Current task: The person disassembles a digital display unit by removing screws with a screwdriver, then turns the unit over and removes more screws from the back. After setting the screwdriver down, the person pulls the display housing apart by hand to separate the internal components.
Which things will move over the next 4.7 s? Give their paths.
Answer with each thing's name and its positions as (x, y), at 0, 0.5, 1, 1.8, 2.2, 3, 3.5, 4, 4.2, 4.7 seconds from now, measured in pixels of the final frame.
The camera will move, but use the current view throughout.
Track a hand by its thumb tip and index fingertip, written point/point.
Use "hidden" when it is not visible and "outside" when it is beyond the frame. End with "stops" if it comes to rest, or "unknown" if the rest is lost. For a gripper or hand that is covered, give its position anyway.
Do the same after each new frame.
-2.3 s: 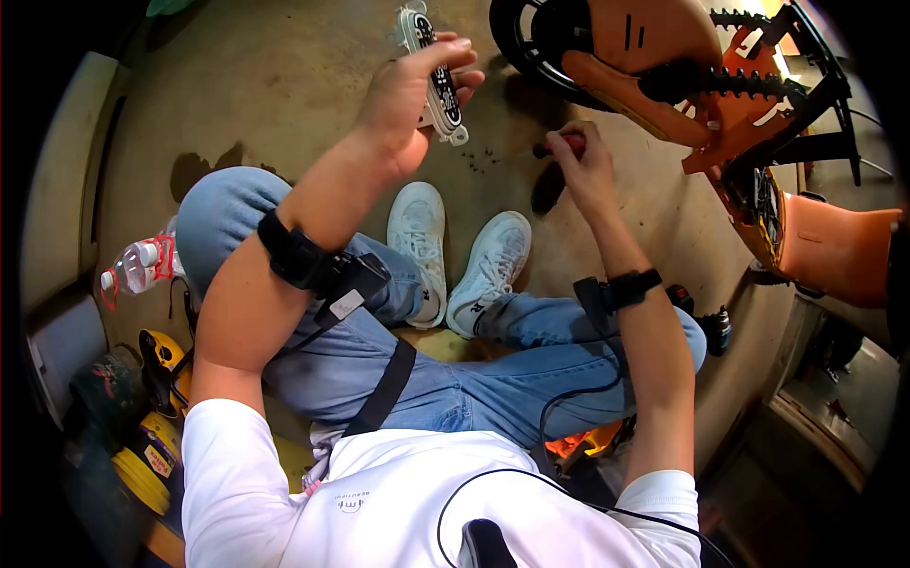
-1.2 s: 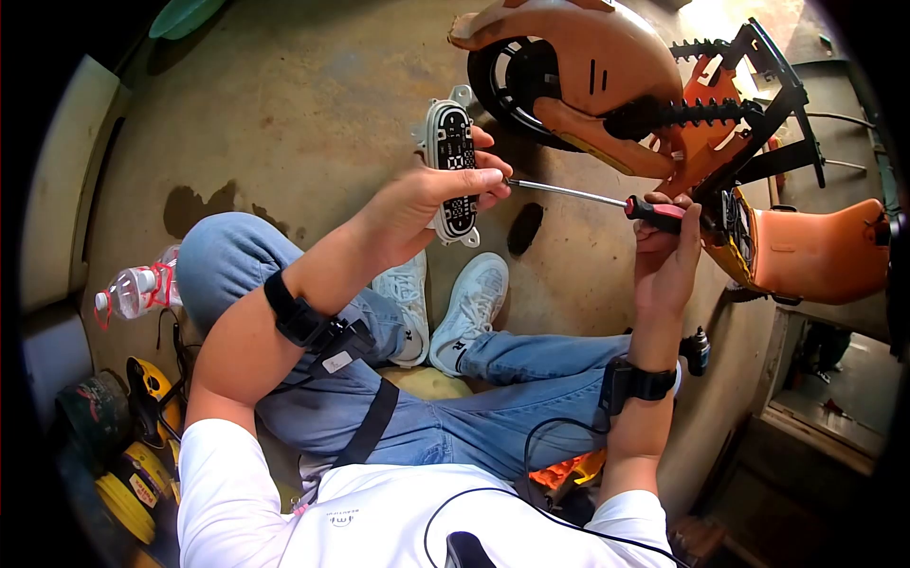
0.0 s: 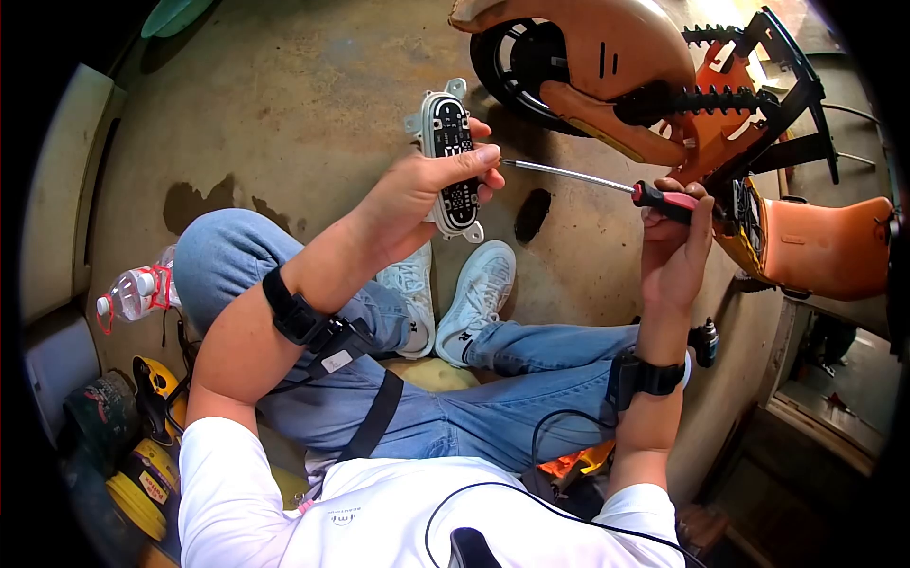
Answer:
white digital display unit: (451, 160) (449, 159) (447, 155) (442, 131) (444, 129) (452, 133) stops
red and black screwdriver: (633, 192) (630, 190) (628, 189) (636, 207) (629, 202) (610, 199) (599, 198) (584, 203) stops
left hand: (490, 144)/(489, 134) (488, 142)/(488, 132) (485, 139)/(481, 125) (447, 83)/(487, 83) (466, 105)/(485, 85) (483, 119)/(494, 93) (485, 125)/(485, 95) (485, 129)/(485, 100) stops

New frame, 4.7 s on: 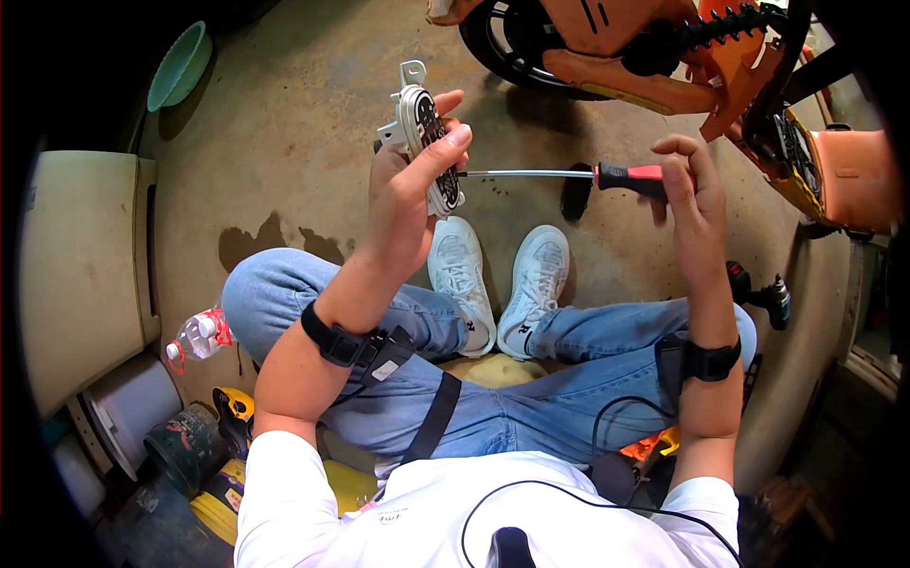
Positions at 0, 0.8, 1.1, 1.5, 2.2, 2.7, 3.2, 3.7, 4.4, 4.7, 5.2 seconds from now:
white digital display unit: (427, 145) (427, 146) (426, 146) (425, 145) (425, 145) (427, 147) (429, 148) (426, 150) (413, 150) (410, 160) (409, 163)
red and black screwdriver: (596, 175) (592, 179) (590, 175) (589, 175) (585, 175) (585, 174) (588, 180) (585, 182) (575, 189) (569, 195) (572, 196)
right hand: (673, 156)/(664, 135) (649, 172)/(653, 148) (663, 160)/(658, 135) (662, 156)/(658, 134) (659, 156)/(654, 136) (655, 159)/(649, 139) (646, 177)/(645, 154) (646, 170)/(646, 148) (638, 173)/(636, 153) (629, 192)/(630, 156) (631, 191)/(631, 160)

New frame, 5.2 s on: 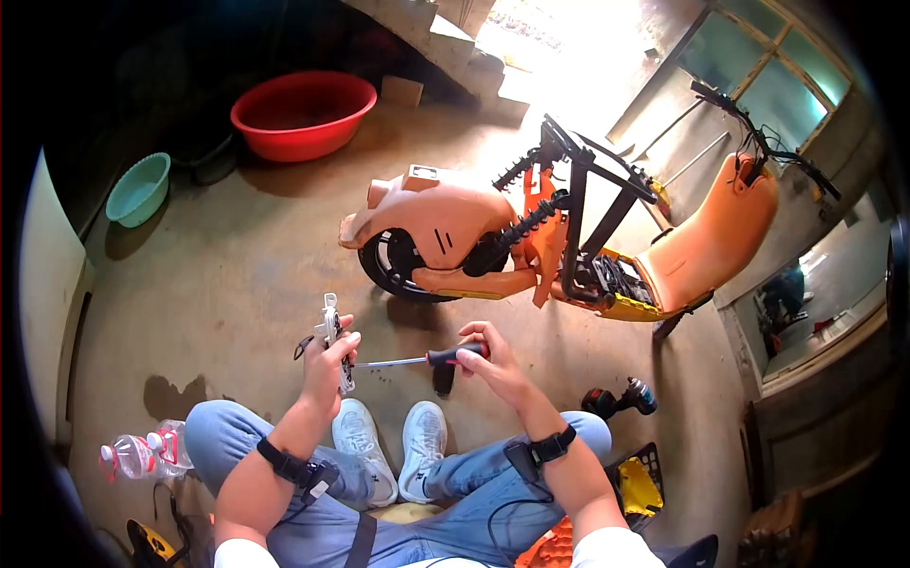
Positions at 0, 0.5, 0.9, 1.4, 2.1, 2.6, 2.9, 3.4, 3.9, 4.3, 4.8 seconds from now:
white digital display unit: (336, 342) (340, 341) (342, 341) (338, 337) (344, 328) (353, 328) (362, 341) (367, 367) (398, 369) (413, 362) (410, 393)
red and black screwdriver: (429, 358) (430, 359) (430, 357) (479, 325) (457, 375) (437, 325) (422, 328) (414, 385) (453, 362) (457, 374) (473, 371)
black oval display cover: (444, 373) (444, 373) (444, 373) (444, 373) (443, 374) (415, 328) (392, 326) (367, 369) (402, 393) (413, 387) (412, 417)
left hand: (353, 334)/(352, 317) (357, 333)/(356, 317) (358, 333)/(361, 319) (340, 308)/(345, 310) (355, 312)/(355, 307) (364, 314)/(362, 307) (365, 318)/(372, 314) (376, 334)/(399, 343) (422, 372)/(433, 360) (430, 391)/(435, 376) (442, 407)/(453, 393)
right hand: (462, 348)/(462, 331) (459, 352)/(455, 344) (460, 346)/(458, 343) (460, 322)/(465, 321) (449, 376)/(455, 373) (425, 325)/(432, 320) (409, 324)/(420, 319) (385, 383)/(393, 365) (409, 367)/(432, 347) (414, 378)/(431, 333) (432, 383)/(434, 359)

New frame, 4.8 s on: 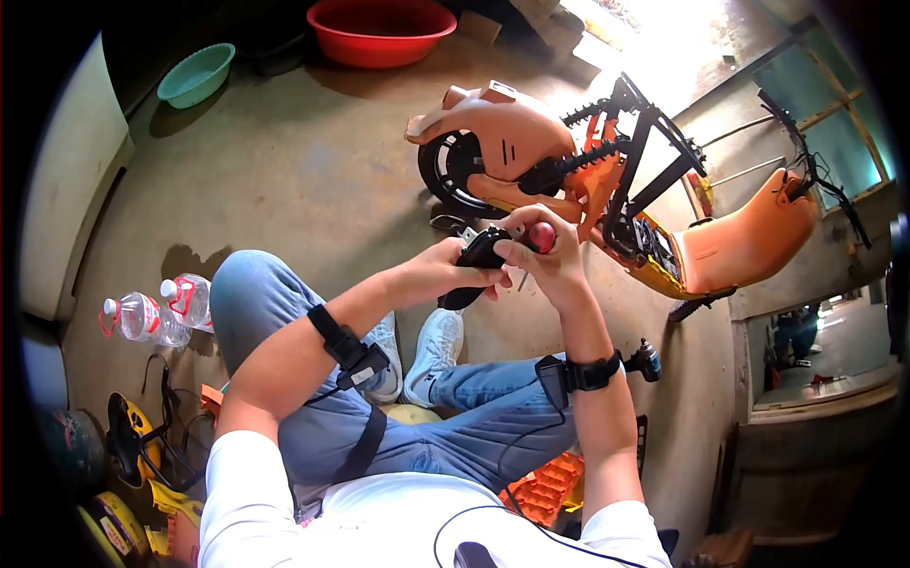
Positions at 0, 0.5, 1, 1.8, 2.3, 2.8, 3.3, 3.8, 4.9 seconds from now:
white digital display unit: (469, 256) (429, 209) (389, 185) (390, 185) (424, 210) (436, 215) (455, 209) (449, 237) (446, 224)
red and black screwdriver: (539, 240) (536, 229) (460, 256) (480, 237) (549, 238) (565, 264) (644, 329) (674, 385) (670, 359)
black oval display cover: (476, 266) (435, 211) (394, 188) (396, 189) (427, 214) (441, 221) (458, 222) (434, 256) (447, 232)
left hand: (499, 273)/(509, 266) (439, 166)/(462, 183) (381, 144)/(401, 157) (405, 157)/(403, 164) (445, 190)/(447, 188) (466, 207)/(466, 194) (505, 250)/(505, 215) (516, 324)/(541, 254) (506, 267)/(503, 217)
right hand: (498, 243)/(505, 222) (525, 193)/(523, 195) (452, 247)/(460, 246) (493, 225)/(493, 228) (598, 237)/(586, 231) (614, 268)/(604, 259) (708, 338)/(692, 322) (754, 415)/(742, 382) (733, 393)/(726, 365)

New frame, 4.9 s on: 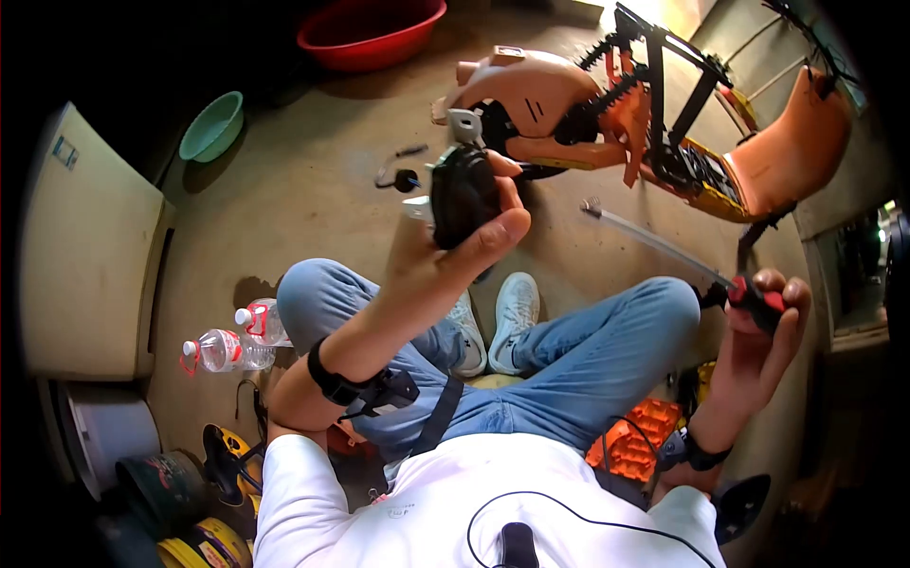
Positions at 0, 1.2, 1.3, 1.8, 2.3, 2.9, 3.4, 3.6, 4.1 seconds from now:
white digital display unit: (458, 192) (458, 243) (457, 242) (446, 228) (451, 232) (453, 218) (488, 213) (498, 211) (496, 195)
red and black screwdriver: (725, 284) (694, 291) (694, 291) (690, 291) (683, 295) (681, 263) (664, 248) (659, 243) (649, 226)
black oval display cover: (466, 199) (467, 246) (466, 245) (455, 234) (458, 237) (466, 221) (499, 218) (507, 216) (505, 199)
left hand: (524, 217)/(512, 172) (525, 255)/(512, 196) (520, 250)/(510, 195) (514, 249)/(498, 193) (519, 263)/(505, 214) (511, 238)/(501, 197) (537, 227)/(521, 191) (542, 225)/(525, 190) (539, 208)/(522, 175)
right hand: (795, 315)/(784, 284) (768, 318)/(758, 284) (766, 317)/(758, 283) (761, 310)/(753, 280) (749, 312)/(749, 276) (746, 267)/(729, 251) (733, 252)/(717, 230) (727, 244)/(710, 224) (712, 221)/(697, 207)

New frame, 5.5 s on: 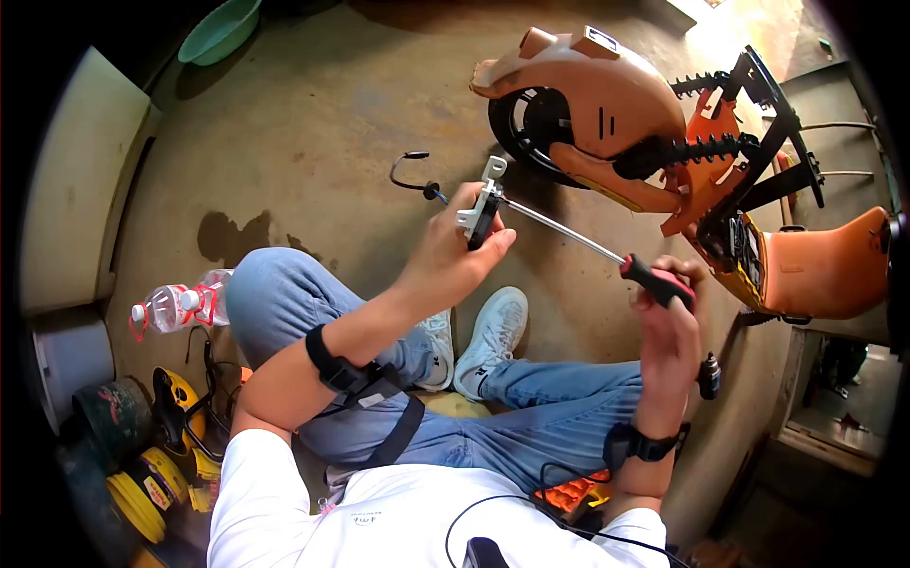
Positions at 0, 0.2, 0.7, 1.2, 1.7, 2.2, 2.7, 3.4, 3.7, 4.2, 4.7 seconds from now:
white digital display unit: (478, 207) (474, 210) (481, 215) (471, 218) (472, 223) stops
red and black screwdriver: (623, 263) (590, 248) (575, 251) (578, 252) (576, 254) (573, 252) (574, 250) (574, 252) (574, 253) (572, 252) (579, 257)
left hand: (509, 232)/(499, 204) (501, 230)/(490, 211) (492, 243)/(478, 231) (491, 243)/(477, 225) (494, 247)/(480, 231) stops
right hand: (682, 299)/(683, 257) (636, 260)/(624, 251) (620, 255)/(605, 248) (621, 263)/(612, 248) (615, 266)/(613, 255) (622, 253)/(612, 246) (641, 252)/(624, 244) (637, 252)/(617, 241) (617, 258)/(605, 247) (630, 254)/(615, 245) (629, 259)/(619, 248)

